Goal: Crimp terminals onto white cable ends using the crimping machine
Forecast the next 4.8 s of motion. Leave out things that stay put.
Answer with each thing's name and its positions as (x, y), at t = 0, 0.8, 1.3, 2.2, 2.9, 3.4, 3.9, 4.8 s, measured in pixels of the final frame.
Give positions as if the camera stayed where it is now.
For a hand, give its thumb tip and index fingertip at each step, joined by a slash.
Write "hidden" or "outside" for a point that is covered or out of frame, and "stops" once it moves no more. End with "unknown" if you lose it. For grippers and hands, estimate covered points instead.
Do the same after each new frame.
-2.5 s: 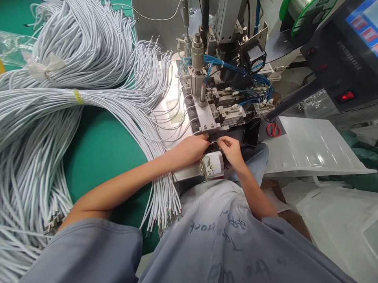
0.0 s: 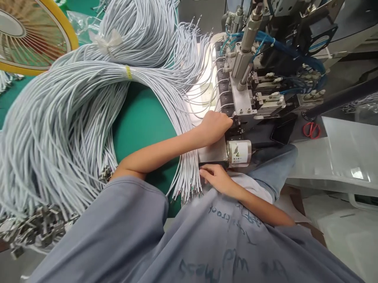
white cable: (198, 122) (209, 110) stops
white cable: hidden (200, 146) (255, 130) (252, 128) (249, 128) (243, 125) (245, 124) (237, 126)
left hand: (220, 123)/(221, 127) (248, 159)/(240, 159) (240, 132)/(246, 133) (245, 133)/(243, 138) (238, 134)/(239, 138) (228, 131)/(231, 135) (231, 132)/(235, 131) (220, 130)/(217, 136)
right hand: (201, 170)/(202, 178) (220, 165)/(221, 168) (258, 133)/(252, 131) (250, 130)/(245, 133) (249, 128)/(244, 136) (245, 127)/(244, 130) (244, 127)/(243, 131) (247, 125)/(248, 133)

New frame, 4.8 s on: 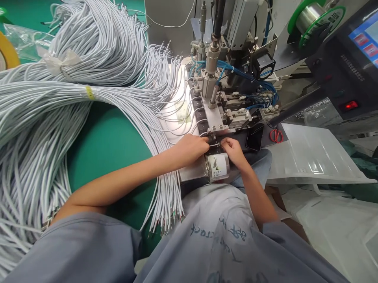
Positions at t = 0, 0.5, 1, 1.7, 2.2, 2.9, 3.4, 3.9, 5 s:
white cable: (213, 145) (175, 142) (185, 137) stops
white cable: hidden (177, 181) (181, 189) (230, 154) (228, 155) (225, 151) (225, 147) (224, 152) (219, 141)
left hand: (198, 147)/(197, 154) (196, 141)/(197, 142) (224, 164)/(219, 165) (224, 153)/(227, 158) (218, 154)/(225, 160) (218, 153)/(222, 155) (217, 150)/(222, 150) (219, 151)/(224, 153) (209, 147)/(216, 145)
right hand: (223, 140)/(225, 147) (179, 190)/(180, 181) (192, 181)/(188, 181) (230, 152)/(228, 152) (230, 153)/(226, 156) (228, 149)/(226, 157) (228, 147)/(225, 153) (227, 149)/(223, 153) (221, 142)/(221, 145)

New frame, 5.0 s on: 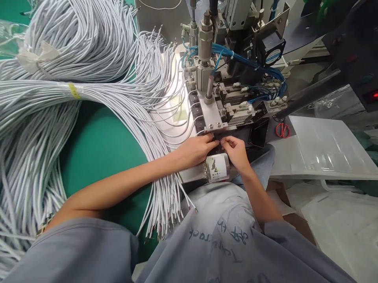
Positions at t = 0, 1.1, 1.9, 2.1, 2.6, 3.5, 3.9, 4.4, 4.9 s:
white cable: (217, 142) (216, 143) (168, 143) (164, 146) (176, 138) stops
white cable: hidden hidden (181, 184) (184, 183) (225, 154) (222, 150) (221, 153) (222, 151) (221, 147)
left hand: (207, 147)/(215, 144) (208, 148)/(211, 145) (193, 139)/(196, 142) (199, 143)/(201, 146) (223, 156)/(225, 154) (219, 151)/(220, 155) (222, 157)/(213, 161) (218, 151)/(221, 157) (217, 149)/(219, 154)
right hand: (220, 141)/(220, 144) (218, 139)/(221, 146) (184, 192)/(182, 192) (188, 189)/(185, 192) (226, 156)/(230, 147) (225, 152)/(220, 152) (223, 151)/(219, 152) (226, 151)/(220, 150) (223, 146)/(219, 149)

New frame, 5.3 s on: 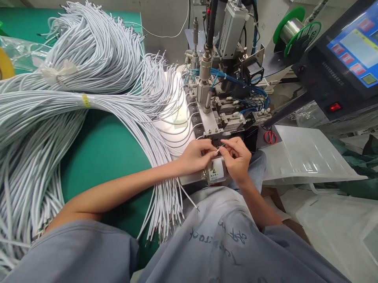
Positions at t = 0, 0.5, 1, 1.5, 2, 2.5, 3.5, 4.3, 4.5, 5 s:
white cable: (217, 150) (217, 145) (218, 148) (214, 147) (214, 147) (214, 146) (210, 148) (173, 146) (172, 148) (181, 140)
white cable: hidden hidden hidden hidden hidden hidden hidden hidden (184, 193) (222, 155)
left hand: (217, 152)/(216, 158) (215, 148)/(216, 152) (214, 152)/(214, 158) (205, 153)/(210, 152) (206, 152)/(209, 151) (208, 152)/(211, 151) (198, 154)/(196, 158) (193, 145)/(196, 148) (197, 149)/(199, 153) (217, 157)/(220, 157)
right hand: (221, 148)/(219, 141) (224, 144)/(221, 145) (222, 147)/(222, 150) (218, 147)/(218, 150) (217, 146)/(217, 149) (216, 145)/(217, 147) (218, 144)/(217, 148) (204, 182)/(201, 182) (187, 199)/(188, 206) (223, 156)/(226, 152)

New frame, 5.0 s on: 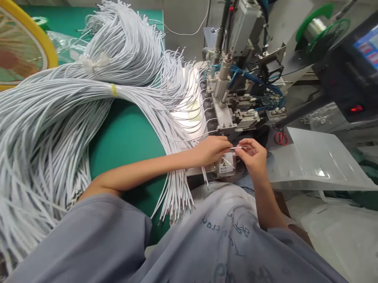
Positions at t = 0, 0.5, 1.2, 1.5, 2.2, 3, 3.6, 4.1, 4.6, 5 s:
white cable: (234, 148) (237, 142) (234, 141) (235, 142) (234, 142) (227, 140) stops
left hand: (230, 149)/(232, 150) (234, 145)/(236, 148) (232, 143)/(229, 149) (234, 145)/(232, 148) (231, 144)/(232, 147) (221, 142)/(217, 147) (218, 145)/(221, 144) stops
right hand: (236, 148)/(239, 145) (237, 143)/(232, 143) (234, 144)/(231, 148) (235, 143)/(231, 145) (235, 142)/(232, 145) (230, 141)/(228, 142) stops

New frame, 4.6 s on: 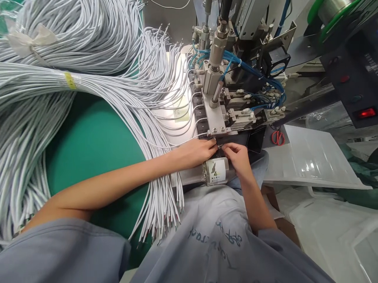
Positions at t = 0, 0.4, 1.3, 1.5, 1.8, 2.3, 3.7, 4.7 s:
white cable: (219, 147) (218, 146) (218, 146) (218, 146) (218, 146) (216, 148) (180, 141) (180, 141)
left hand: (209, 151)/(214, 149) (210, 151)/(213, 150) (210, 151)/(213, 148) (210, 151)/(214, 148) (209, 151)/(213, 149) (204, 151)/(205, 152) (223, 154)/(226, 153) (222, 155)/(224, 155)
right hand: (222, 147)/(221, 150) (222, 147)/(220, 149) (227, 147)/(221, 146) (227, 148)/(220, 146) (223, 145)/(221, 143) (220, 143)/(223, 151) (228, 156)/(230, 154) (226, 150)/(221, 154)

